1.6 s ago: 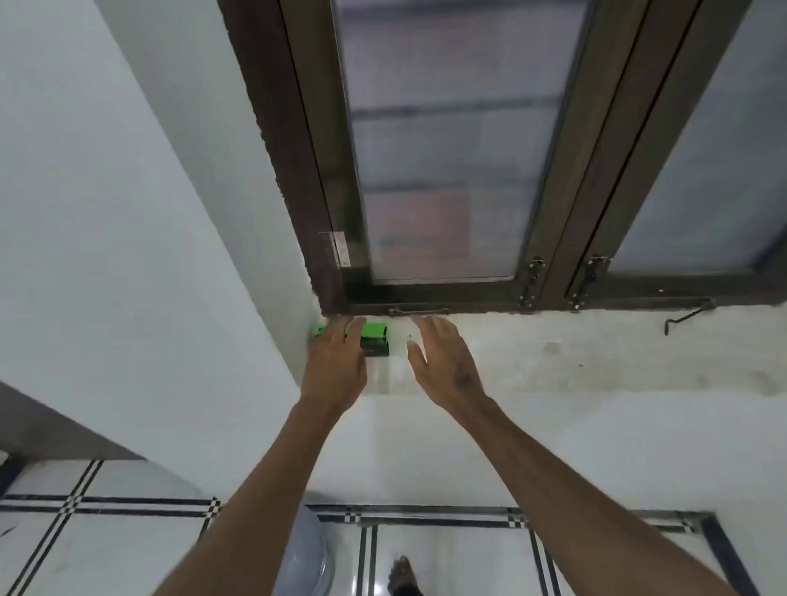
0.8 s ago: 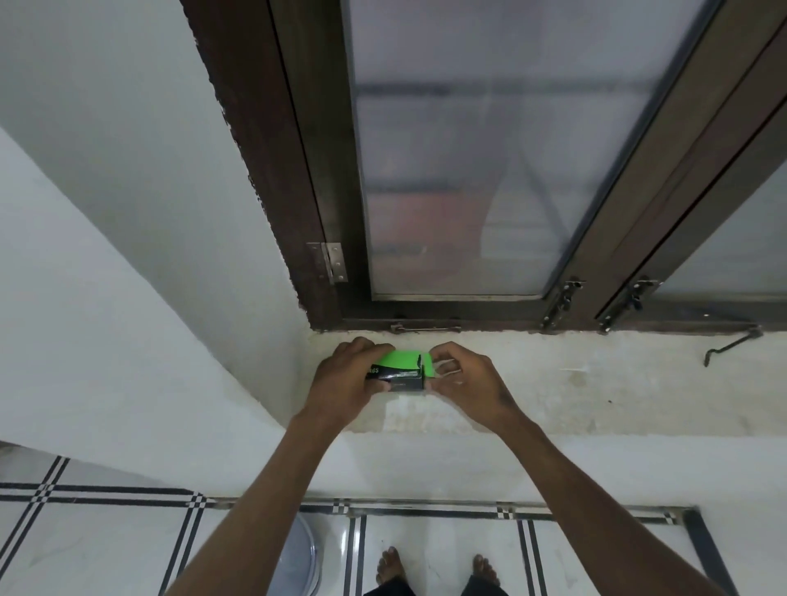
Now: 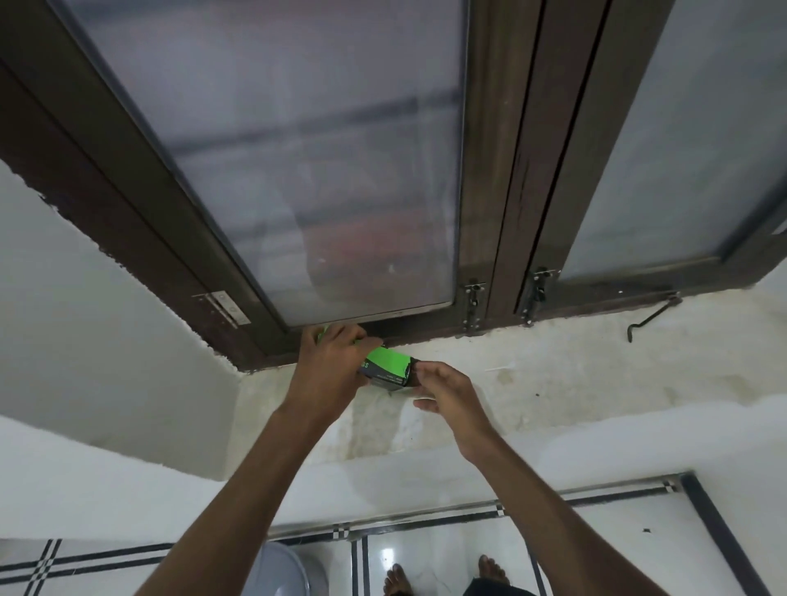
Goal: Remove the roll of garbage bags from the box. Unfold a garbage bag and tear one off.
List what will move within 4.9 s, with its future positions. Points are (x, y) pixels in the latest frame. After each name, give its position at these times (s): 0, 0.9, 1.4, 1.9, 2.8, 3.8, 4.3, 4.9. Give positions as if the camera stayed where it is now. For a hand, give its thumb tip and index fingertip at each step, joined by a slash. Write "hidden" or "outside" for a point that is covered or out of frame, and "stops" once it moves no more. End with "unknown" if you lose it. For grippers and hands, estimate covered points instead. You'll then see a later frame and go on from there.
green and black garbage bag box: (369, 360) (336, 391) (323, 399) stops
roll of black garbage bags: (413, 372) (396, 390) (454, 361) (499, 377) (468, 379) (488, 387) (472, 385) (509, 384)
black garbage bag: hidden hidden hidden hidden (567, 361) (608, 378) (613, 364) (673, 356)
left hand: (358, 390)/(373, 346) (344, 415)/(343, 374) (415, 374)/(423, 382) (507, 365)/(500, 362) (496, 359)/(485, 365) (505, 367)/(508, 373) (491, 364)/(486, 371) (521, 364)/(525, 369)
right hand: (421, 375)/(412, 372) (424, 395)/(424, 376) (482, 388)/(487, 362) (511, 354)/(510, 355) (648, 323)/(640, 318) (544, 361)/(557, 364) (602, 341)/(612, 341) (537, 370)/(526, 341)

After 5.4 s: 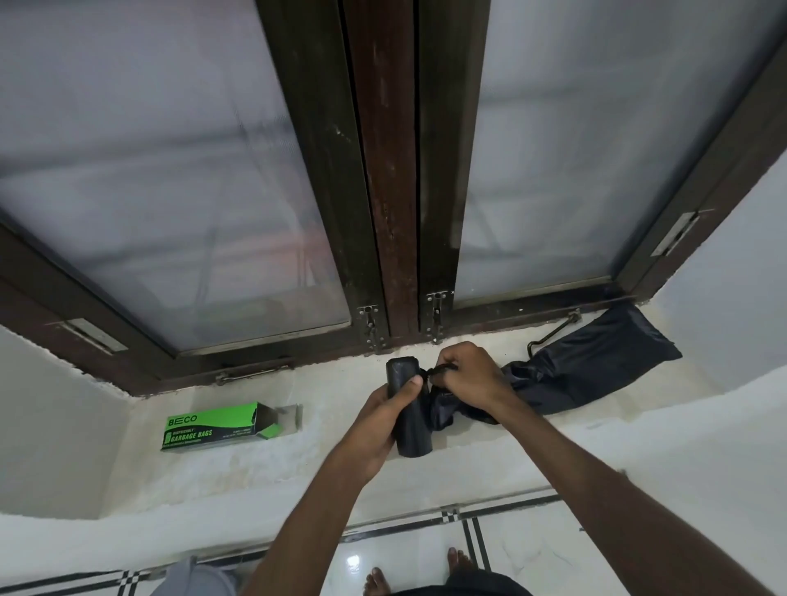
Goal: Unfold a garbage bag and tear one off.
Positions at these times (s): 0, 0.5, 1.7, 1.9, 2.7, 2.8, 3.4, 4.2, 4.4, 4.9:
green and black garbage bag box: (215, 425) (215, 425) (215, 425) (215, 425) (215, 425) (215, 425) (216, 428) (249, 420) (249, 419) (247, 430)
roll of black garbage bags: (408, 406) (410, 403) (371, 384) (384, 391) (327, 396) (317, 405) (312, 404) (297, 406) (292, 404) hidden
black garbage bag: (551, 379) (556, 380) (575, 369) (573, 370) (534, 382) stops
left hand: (420, 379)/(428, 385) (418, 380)/(429, 379) (371, 355)/(381, 363) (388, 368)/(391, 372) (310, 401)/(302, 384) (297, 408)/(294, 397) (272, 430)/(268, 404) (290, 432)/(281, 383) (292, 426)/(281, 379) (284, 449)/(286, 397)
right hand: (434, 379)/(439, 385) (455, 373)/(458, 382) (449, 370)/(466, 371) (439, 370)/(445, 343) (350, 403)/(349, 376) (339, 406)/(334, 385) (329, 407)/(314, 391) (292, 420)/(301, 392) (293, 408)/(298, 391) (318, 403)/(296, 374)

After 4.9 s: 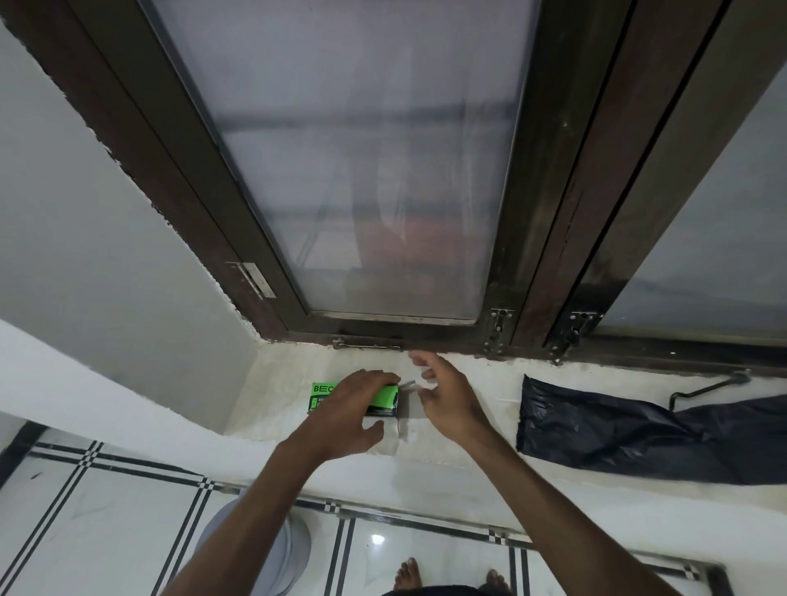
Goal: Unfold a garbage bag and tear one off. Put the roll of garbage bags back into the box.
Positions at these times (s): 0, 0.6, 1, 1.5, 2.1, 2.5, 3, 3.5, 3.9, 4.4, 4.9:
green and black garbage bag box: (353, 398) (351, 398) (354, 396) (354, 397) (302, 377) (291, 379) (305, 376) stops
black garbage bag: (667, 439) (667, 439) (667, 439) (667, 439) (667, 439) (667, 439) (664, 438) (643, 426) (683, 454) outside outside
left hand: (388, 427)/(398, 379) (399, 412)/(403, 400) (402, 429)/(398, 378) (399, 428)/(394, 387) (332, 413)/(335, 373) (356, 409)/(344, 352) (627, 432)/(640, 436) (733, 468)/(745, 472) (781, 514)/(764, 510) outside outside
right hand: (425, 392)/(409, 358) (433, 398)/(422, 383) (413, 406)/(411, 393) (400, 402)/(401, 383) (363, 404)/(361, 353) (398, 395)/(378, 378) outside outside (754, 550)/outside outside outside

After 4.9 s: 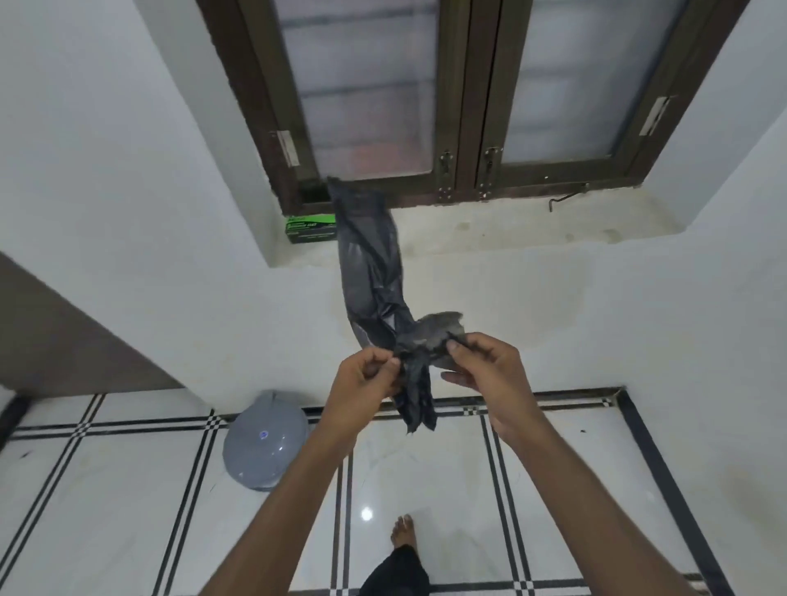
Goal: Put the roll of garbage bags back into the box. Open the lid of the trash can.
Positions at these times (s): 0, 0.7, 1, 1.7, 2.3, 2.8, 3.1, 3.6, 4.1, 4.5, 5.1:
black garbage bag: (391, 322) (254, 478) (169, 481) (123, 460) (160, 430) (170, 452) (126, 350) (171, 485) (185, 439) (164, 488) (103, 454)
left hand: (396, 362)/(404, 368) (181, 458)/(186, 450) (74, 454)/(103, 457) (7, 450)/(25, 445) (49, 448)/(62, 460) (30, 462)/(57, 440) outside (38, 524)/(56, 492) (61, 526)/(89, 482) (40, 541)/(57, 535) outside
right hand: (451, 346)/(444, 346) (304, 429)/(254, 434) (205, 440)/(211, 445) (242, 472)/(207, 455) (252, 399)/(253, 390) (274, 409)/(270, 404) (230, 341)/(225, 329) (268, 450)/(274, 444) (273, 426)/(282, 415) (259, 444)/(258, 446) (193, 437)/(183, 434)

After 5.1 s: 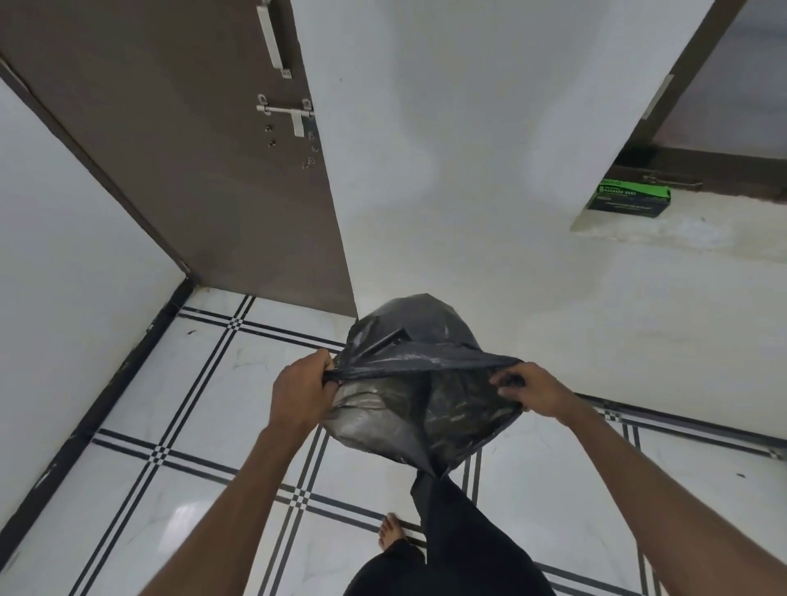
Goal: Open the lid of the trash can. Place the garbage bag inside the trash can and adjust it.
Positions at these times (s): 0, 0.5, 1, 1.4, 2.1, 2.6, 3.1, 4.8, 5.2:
black garbage bag: (421, 383) (418, 352) (417, 336) (417, 339) (427, 359) (433, 379) (423, 410) (433, 383) (435, 376)
left hand: (330, 383)/(323, 378) (329, 358)/(328, 350) (337, 353)/(336, 344) (327, 355)/(337, 345) (349, 362)/(364, 353) (375, 370)/(385, 370) (375, 384)/(378, 390) (388, 365)/(398, 359) unknown
right hand: (502, 391)/(494, 386) (499, 365)/(489, 359) (496, 362)/(485, 352) (497, 358)/(495, 346) (499, 389)/(492, 380) (485, 390)/(484, 388) (465, 410)/(466, 409) (477, 377)/(466, 372) (476, 376)/(469, 375)

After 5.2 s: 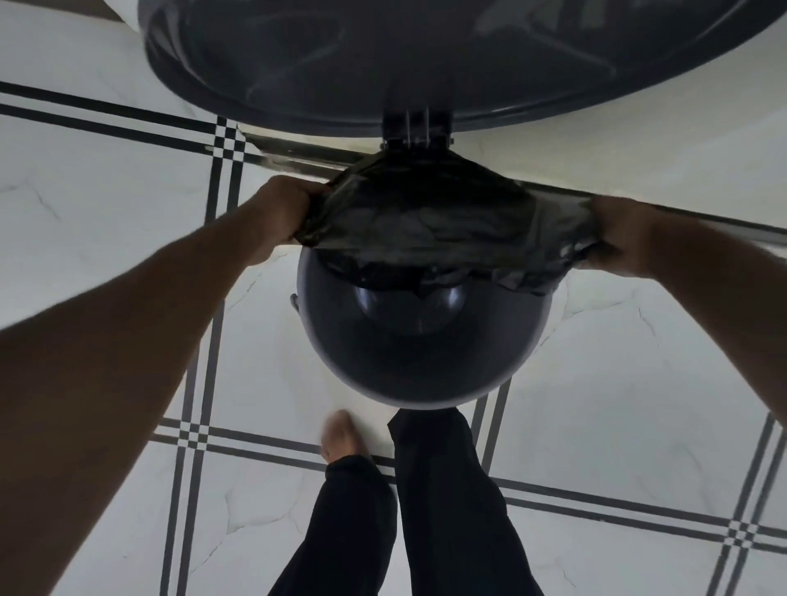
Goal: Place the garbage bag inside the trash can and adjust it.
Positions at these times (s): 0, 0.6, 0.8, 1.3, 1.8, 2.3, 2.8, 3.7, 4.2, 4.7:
black garbage bag: (437, 224) (433, 283) (428, 278) (429, 286) (426, 279) (424, 277) (427, 276) (432, 279) (423, 278) (421, 284)
right hand: (561, 221)/(543, 222) (561, 339)/(542, 277) (546, 359)/(561, 310) (517, 385)/(520, 373) (513, 373)/(513, 357) (500, 387)/(500, 382) (499, 390)/(495, 383) (573, 346)/(571, 343) (530, 320)/(547, 270) (528, 322)/(538, 281)

